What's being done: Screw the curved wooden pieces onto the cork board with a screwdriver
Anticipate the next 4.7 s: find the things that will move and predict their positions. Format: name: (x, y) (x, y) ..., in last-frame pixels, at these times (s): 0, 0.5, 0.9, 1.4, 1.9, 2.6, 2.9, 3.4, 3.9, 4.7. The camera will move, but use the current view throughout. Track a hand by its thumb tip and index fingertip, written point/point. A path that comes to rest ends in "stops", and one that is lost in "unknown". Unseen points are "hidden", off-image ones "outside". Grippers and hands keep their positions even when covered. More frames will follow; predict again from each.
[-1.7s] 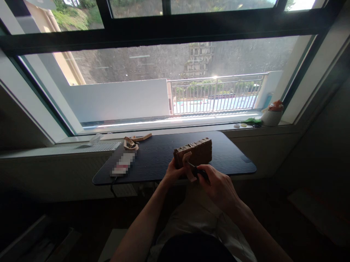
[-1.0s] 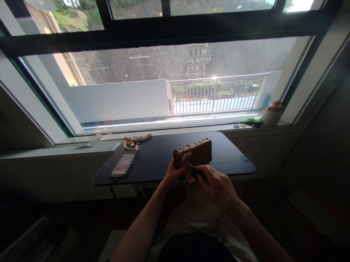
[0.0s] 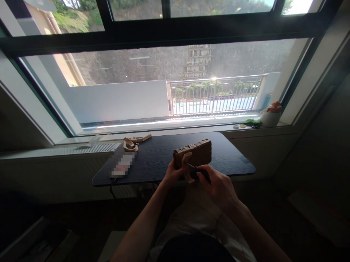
brown cork board: (196, 154) (192, 159) (190, 161) stops
curved wooden piece: (186, 167) (183, 153) (178, 154) (179, 155) (177, 154) (179, 156) stops
black and red screwdriver: (200, 170) (192, 149) (177, 144) (177, 144) (177, 144) (177, 146) stops
left hand: (187, 166)/(184, 158) (186, 159)/(185, 155) (174, 154)/(173, 154) (180, 159)/(180, 152) (179, 156)/(182, 152) (179, 155)/(182, 153) (179, 155)/(181, 154) (179, 155)/(181, 154) (179, 155)/(179, 156) (179, 157)/(178, 154)
right hand: (201, 174)/(199, 169) (189, 151)/(190, 149) (176, 143)/(178, 143) (175, 141)/(178, 143) (175, 142)/(177, 142) (174, 141)/(177, 142) (174, 142)/(177, 142) (173, 143)/(175, 142) stops

